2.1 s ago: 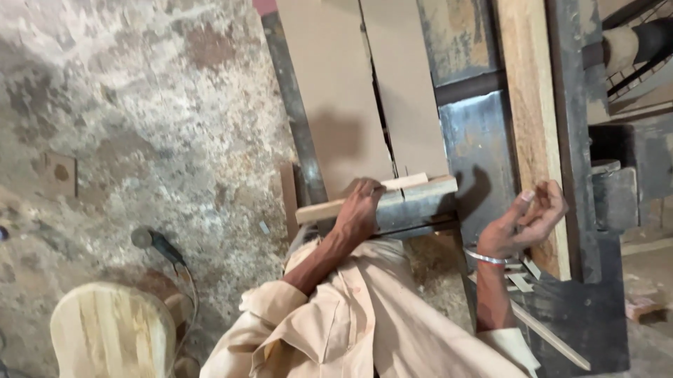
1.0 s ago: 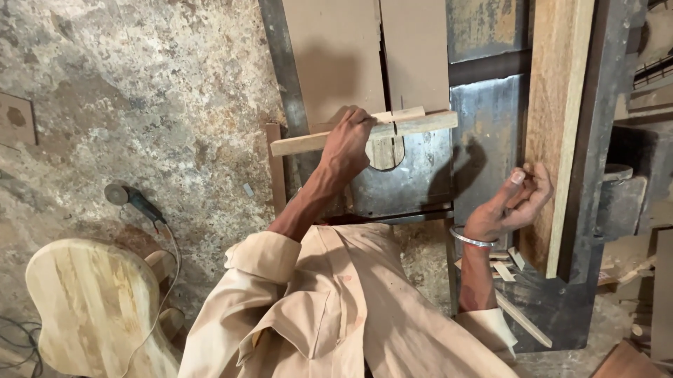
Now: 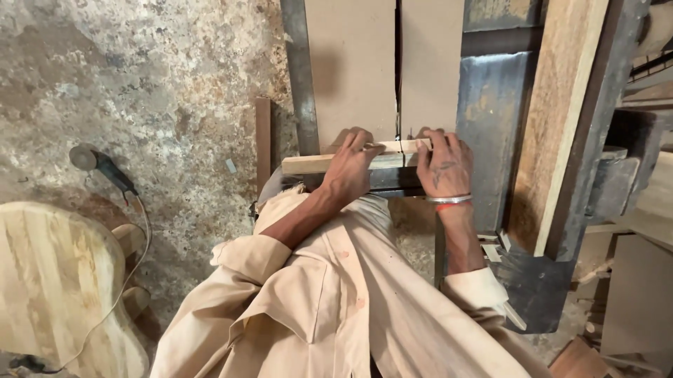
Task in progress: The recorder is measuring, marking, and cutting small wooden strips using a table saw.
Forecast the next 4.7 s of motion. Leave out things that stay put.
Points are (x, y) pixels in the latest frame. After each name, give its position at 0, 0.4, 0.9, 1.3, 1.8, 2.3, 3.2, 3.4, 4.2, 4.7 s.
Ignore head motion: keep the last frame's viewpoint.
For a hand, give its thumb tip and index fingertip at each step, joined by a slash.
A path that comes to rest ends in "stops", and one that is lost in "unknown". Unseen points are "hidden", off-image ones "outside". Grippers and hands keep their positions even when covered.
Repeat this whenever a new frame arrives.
short pale wooden strip: (386, 147) (378, 149) (375, 147) (386, 145) (411, 141) (417, 139) (417, 139) (416, 140) (416, 140) (413, 123)
small cut wooden block: (416, 144) (415, 147) (484, 225) hidden hidden hidden hidden hidden hidden hidden
left hand: (357, 165)/(379, 146) (367, 175)/(369, 134) (372, 173)/(363, 137) (380, 177)/(372, 147) (394, 175)/(394, 143) (393, 166)/(403, 141) (396, 165)/(403, 142) (393, 167)/(404, 142) (388, 168)/(401, 141) (359, 152)/(347, 115)
right hand: (419, 145)/(424, 135) (411, 145)/(426, 139) (480, 227)/(485, 222) (495, 227)/(502, 235) (459, 161)/(481, 152) (437, 158)/(463, 136) (429, 167)/(438, 131) (427, 167)/(445, 121) (427, 167)/(429, 138) (435, 147)/(426, 124)

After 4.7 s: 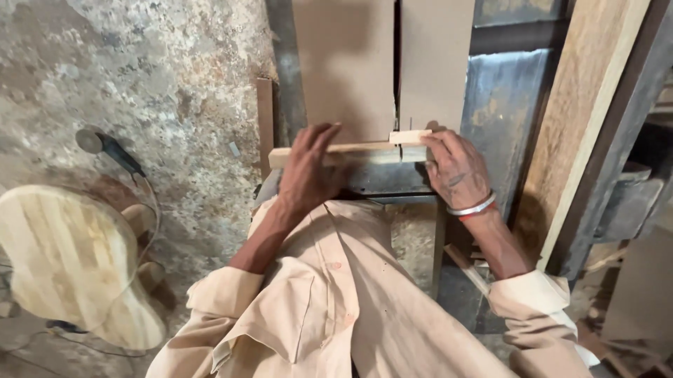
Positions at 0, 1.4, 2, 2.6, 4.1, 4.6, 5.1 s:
crosscut sled board with wooden fence: (381, 63) outside outside (364, 64) (364, 89) stops
short pale wooden strip: (410, 136) (405, 103) (413, 88) (399, 176) (472, 226) (504, 261) (494, 269)
left hand: (351, 167)/(339, 128) (194, 220)/(183, 211) (190, 211)/(179, 201) (206, 230)/(197, 218) (388, 155)/(382, 152) (389, 148)/(392, 156) (397, 169)/(402, 173)
right hand: (433, 163)/(423, 140) (431, 117)/(422, 94) (435, 100)/(428, 77) (431, 193)/(420, 174) (475, 226)/(481, 218) (508, 268)/(511, 263) (507, 287)/(517, 285)

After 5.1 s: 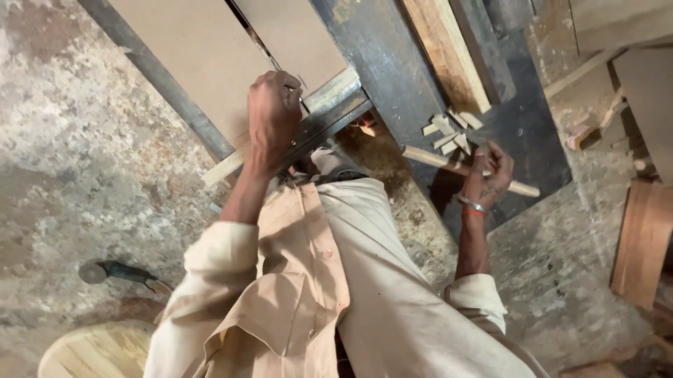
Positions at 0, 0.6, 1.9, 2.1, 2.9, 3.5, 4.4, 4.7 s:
long thin wooden strip: (468, 170) (488, 170) (236, 169) (259, 144) (250, 144) (265, 146) (272, 145) (276, 142)
left hand: (292, 91)/(299, 92) (477, 147)/(486, 83) (233, 201)/(225, 188) (238, 211)/(230, 214) (245, 152)/(231, 141) (249, 145)/(246, 142) (261, 171)/(233, 144) (260, 170)/(235, 146)
right hand: (482, 150)/(491, 143) (460, 189)/(473, 175) unknown

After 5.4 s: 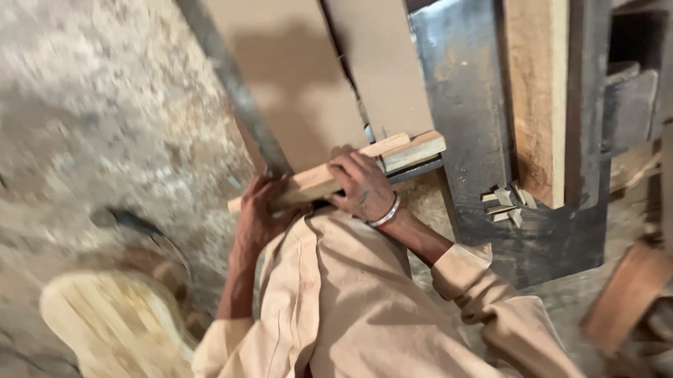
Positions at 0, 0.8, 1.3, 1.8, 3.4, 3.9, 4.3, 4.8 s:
crosscut sled board with wooden fence: (321, 71) (321, 71) (309, 27) outside (324, 34) stops
long thin wooden strip: (319, 173) (323, 170) (315, 163) (285, 104) (295, 166) (302, 176) (304, 174) (307, 167)
left hand: (303, 209)/(285, 179) (304, 206)/(290, 176) (297, 196)/(282, 166) (270, 141)/(254, 116) (324, 172)/(313, 150) (319, 194)/(307, 168) (317, 191)/(304, 163) (308, 197)/(300, 170)
right hand: (328, 201)/(331, 167) (334, 192)/(335, 174) (323, 179)/(325, 164) (294, 119)/(294, 110) unknown

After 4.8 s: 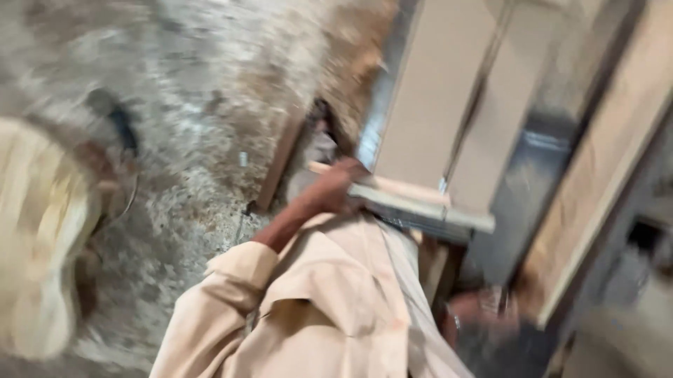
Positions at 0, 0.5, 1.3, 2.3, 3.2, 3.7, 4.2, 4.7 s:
crosscut sled board with wooden fence: (463, 105) (463, 105) (463, 105) (463, 105) (463, 105) (463, 105) (491, 94) (514, 65)
long thin wooden strip: (379, 184) (398, 189) (400, 191) (401, 193) (403, 190) (401, 189) (406, 185) (423, 132)
left hand: (362, 206)/(371, 182) (368, 209)/(377, 178) (368, 210)/(367, 180) (362, 207)/(370, 177) (364, 206)/(376, 176) (361, 205)/(371, 174) (361, 198)/(370, 168) (369, 141)/(377, 123)
right hand: (478, 254)/(491, 255) (392, 209)/(405, 191) (390, 215)/(404, 188) (389, 211)/(403, 189) (390, 206)/(400, 186) (389, 206)/(401, 185) (389, 195)/(397, 179) (405, 140)/(406, 130)

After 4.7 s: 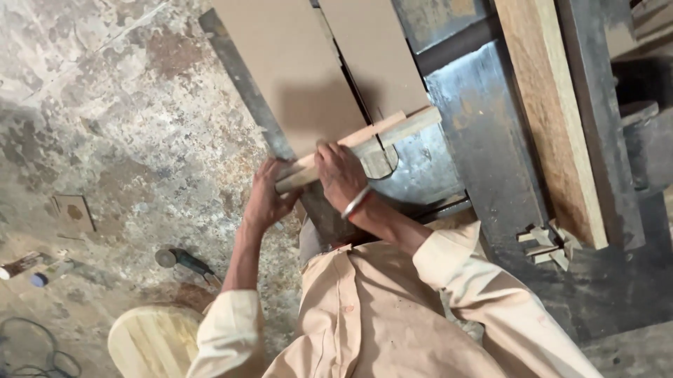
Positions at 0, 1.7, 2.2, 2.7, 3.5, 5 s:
crosscut sled board with wooden fence: (326, 61) outside stops
long thin wooden strip: (339, 145) (342, 211) (350, 211) (364, 207) (374, 212) (382, 208)
left hand: (302, 189)/(298, 168) (357, 227)/(343, 204) (360, 233)/(339, 199) (358, 235)/(340, 207) (349, 255)/(331, 226) (346, 251)/(344, 226)

